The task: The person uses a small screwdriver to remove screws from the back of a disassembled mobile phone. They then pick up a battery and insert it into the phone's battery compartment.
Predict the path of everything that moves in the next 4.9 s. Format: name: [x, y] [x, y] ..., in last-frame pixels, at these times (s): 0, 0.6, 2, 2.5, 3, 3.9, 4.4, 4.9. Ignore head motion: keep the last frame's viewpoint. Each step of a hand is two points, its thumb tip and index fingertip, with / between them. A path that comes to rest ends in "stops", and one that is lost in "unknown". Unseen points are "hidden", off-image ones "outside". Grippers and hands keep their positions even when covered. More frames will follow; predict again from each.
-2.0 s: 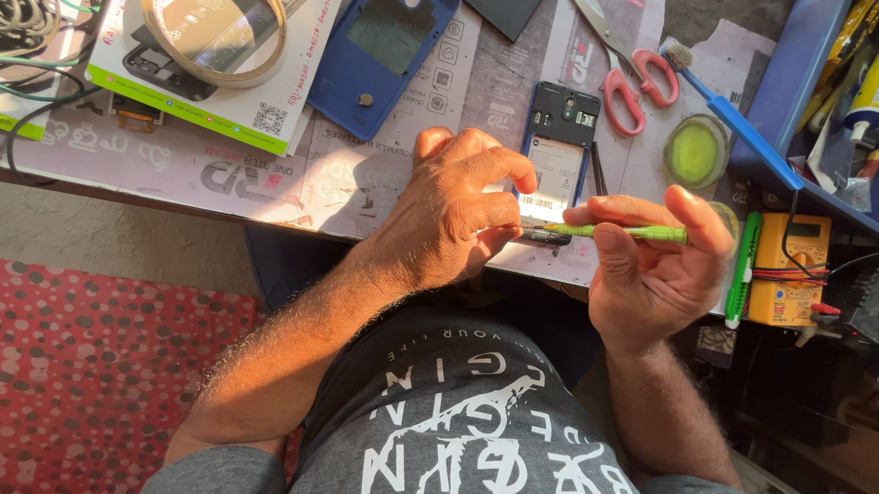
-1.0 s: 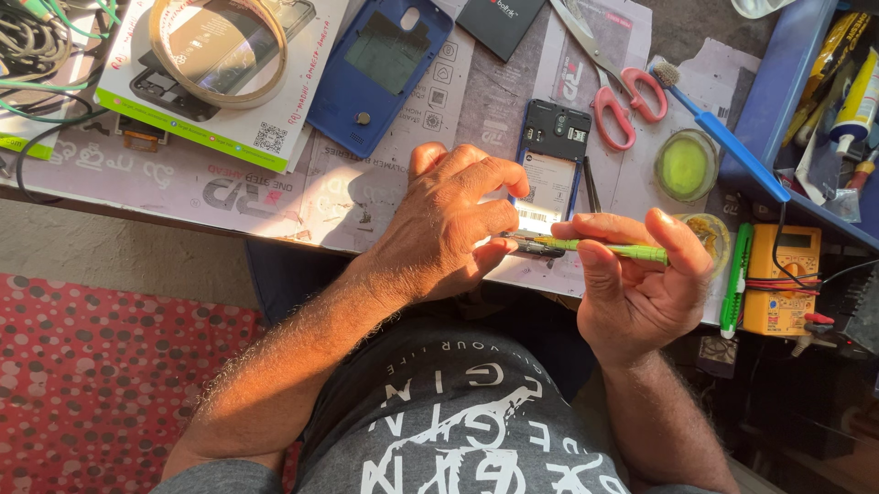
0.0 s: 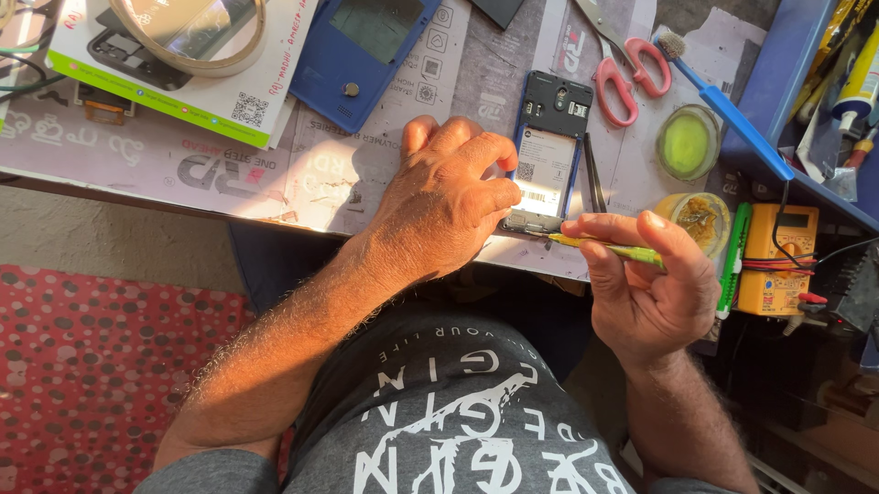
open-backed mobile phone: [547, 155] [541, 155] [543, 155] [543, 153] [539, 151] [543, 149] [551, 144] [547, 123]
small green screwdriver: [596, 247] [599, 247] [601, 242] [601, 246] [595, 246] [590, 235] [665, 210] [646, 140]
left hand: [503, 208]/[511, 205] [496, 206]/[504, 206] [496, 212]/[505, 207] [503, 211]/[509, 204] [507, 210]/[509, 203] [508, 208]/[512, 199] [511, 213]/[526, 191] [520, 213]/[526, 167]
right hand: [594, 249]/[645, 214] [599, 249]/[647, 216] [581, 246]/[615, 206] [583, 243]/[617, 204] [573, 242]/[609, 210] [572, 235]/[597, 201] [652, 224]/[693, 221] [624, 192]/[634, 177]

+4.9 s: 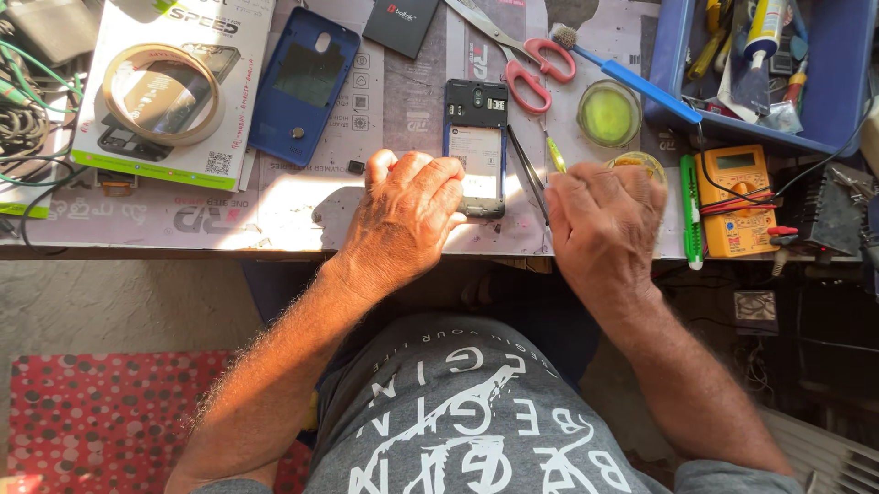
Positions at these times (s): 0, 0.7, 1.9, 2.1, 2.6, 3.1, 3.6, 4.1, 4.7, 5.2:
open-backed mobile phone: [475, 148] [482, 155] [481, 159] [467, 154] [448, 142] [454, 143] [458, 145] stops
small green screwdriver: [555, 154] [581, 158] [581, 158] [595, 161] [584, 178] [526, 231] [530, 233] [529, 231] [526, 226] [526, 225]
left hand: [466, 225]/[464, 184] [470, 225]/[460, 190] [477, 199]/[506, 169] [466, 196]/[494, 164] [454, 193]/[473, 141] [462, 195]/[486, 148] [464, 195]/[486, 150] [468, 194]/[487, 152] [468, 212]/[488, 160] [466, 217]/[490, 157]
right hand: [547, 197]/[550, 182] [517, 221]/[526, 173] [538, 234]/[541, 212] [593, 186]/[608, 168] [586, 198]/[597, 185] [529, 246]/[540, 236] [532, 244]/[540, 235] [536, 247]/[534, 235] [541, 247]/[524, 224] [528, 235]/[531, 236]

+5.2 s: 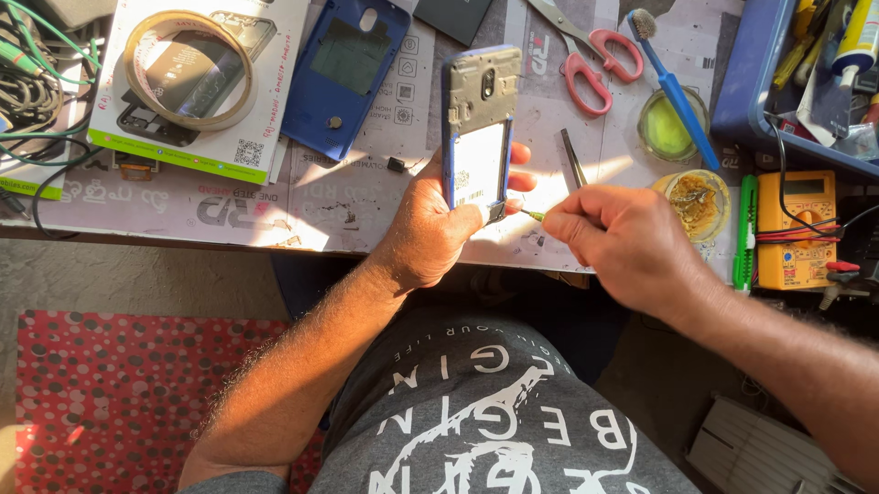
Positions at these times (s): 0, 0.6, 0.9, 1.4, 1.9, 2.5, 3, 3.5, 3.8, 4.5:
right hand: [550, 230]/[553, 229] [540, 237]/[560, 232] [541, 237]/[567, 224] [541, 235]/[568, 231] [540, 240]/[561, 218] [549, 239]/[574, 239] [552, 242]/[563, 217] [557, 235]/[565, 221] [563, 230]/[565, 221] [551, 231]/[572, 219]

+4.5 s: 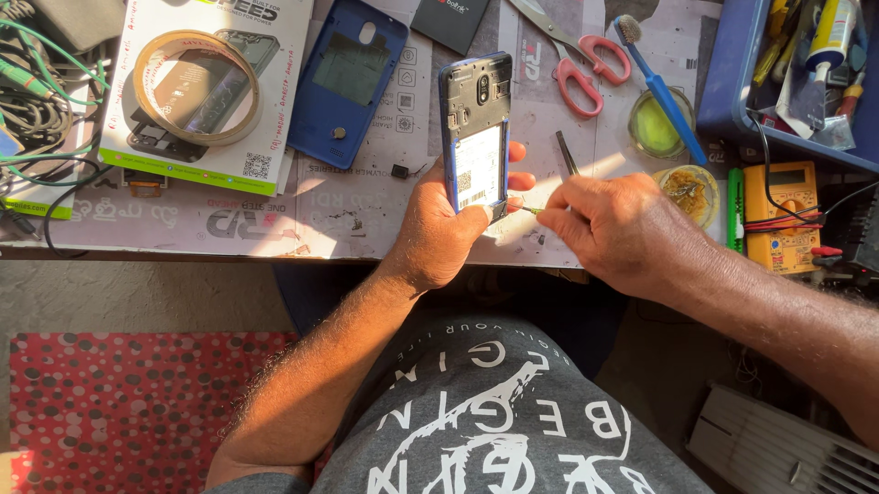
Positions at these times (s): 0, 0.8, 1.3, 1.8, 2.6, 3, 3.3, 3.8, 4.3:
small green screwdriver: [551, 215] [559, 219] [549, 210] [547, 206] [546, 208] [587, 229] [556, 192] [560, 208] [568, 225]
left hand: [491, 206]/[507, 146] [488, 205]/[513, 148] [490, 200]/[508, 139] [488, 200]/[506, 138] [488, 193]/[504, 135] [471, 196]/[504, 140] [469, 201]/[515, 142] [462, 193]/[505, 161] [472, 153]/[518, 127]
right hand: [547, 230]/[567, 217] [552, 223]/[565, 209] [545, 221]/[555, 216] [555, 230]/[560, 220] [535, 217]/[540, 214] [576, 240]/[583, 221] [521, 209]/[512, 199] [510, 239]/[509, 203] [523, 207]/[536, 182]

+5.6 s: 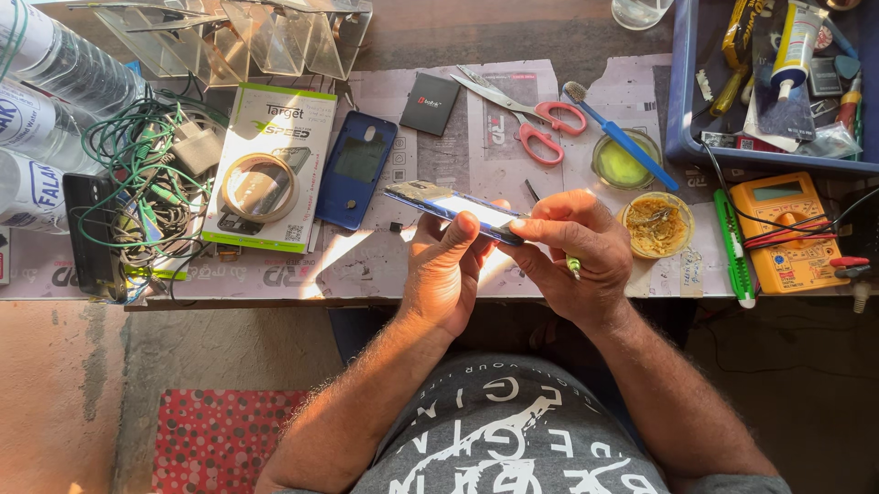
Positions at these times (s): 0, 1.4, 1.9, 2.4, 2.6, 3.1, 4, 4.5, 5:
open-backed mobile phone: [455, 211] [444, 197] [431, 192] [263, 207] [260, 211] [256, 194] [441, 210] [447, 208] [430, 218]
small green screwdriver: [570, 258] [546, 214] stops
flat black phone battery: [430, 103] [430, 103] [430, 103] [430, 103] [387, 91] [393, 79] [532, 224] [551, 240] [514, 229]
left hand: [461, 220]/[464, 197] [422, 191]/[466, 182] [381, 192]/[464, 172] [215, 211]/[276, 165] [206, 212]/[275, 173] [205, 198]/[276, 159] [406, 190]/[472, 199] [410, 191]/[476, 194] [384, 196]/[456, 187]
right hand: [505, 252]/[517, 231] [476, 257]/[489, 207] [482, 246]/[485, 212] [469, 183]/[465, 166] [411, 118]/[411, 83] [417, 105]/[416, 34] [566, 221]/[566, 208] [595, 243]/[571, 225] [560, 213]/[535, 221]

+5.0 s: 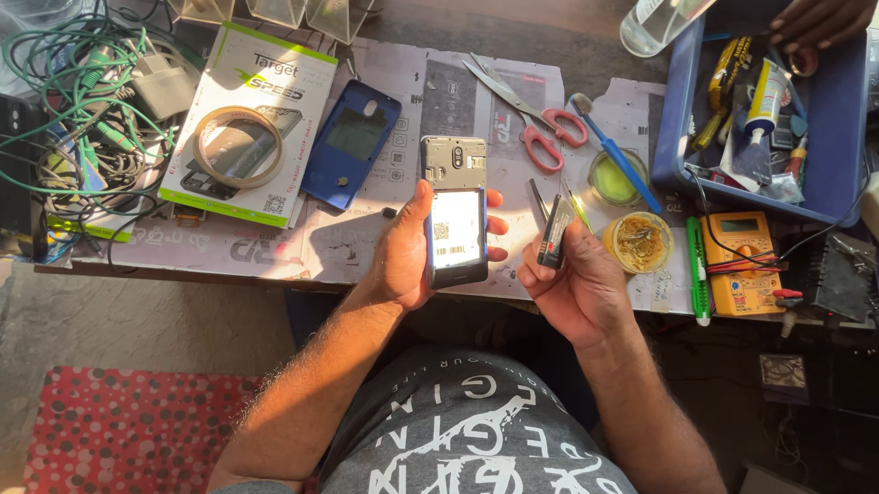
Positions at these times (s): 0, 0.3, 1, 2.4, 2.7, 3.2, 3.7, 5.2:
open-backed mobile phone: [455, 211] [453, 212] [465, 219] [481, 226] [482, 227] [489, 232] [486, 247] [486, 250]
flat black phone battery: [555, 231] [518, 253] [474, 241] [492, 247] [493, 247] [502, 249] [503, 261] [502, 264]
left hand: [415, 183]/[482, 185] [408, 177]/[487, 188] [473, 221]/[488, 193] [496, 240]/[503, 207] [500, 249]/[509, 208] [508, 256]/[516, 212] [435, 225]/[474, 170] [445, 226]/[479, 177]
right hand: [582, 223]/[558, 227] [530, 267]/[540, 245] [484, 283]/[481, 241] [505, 293]/[507, 263] [504, 297]/[509, 267] [489, 317]/[515, 259] [493, 315]/[510, 264] [489, 320]/[506, 267]

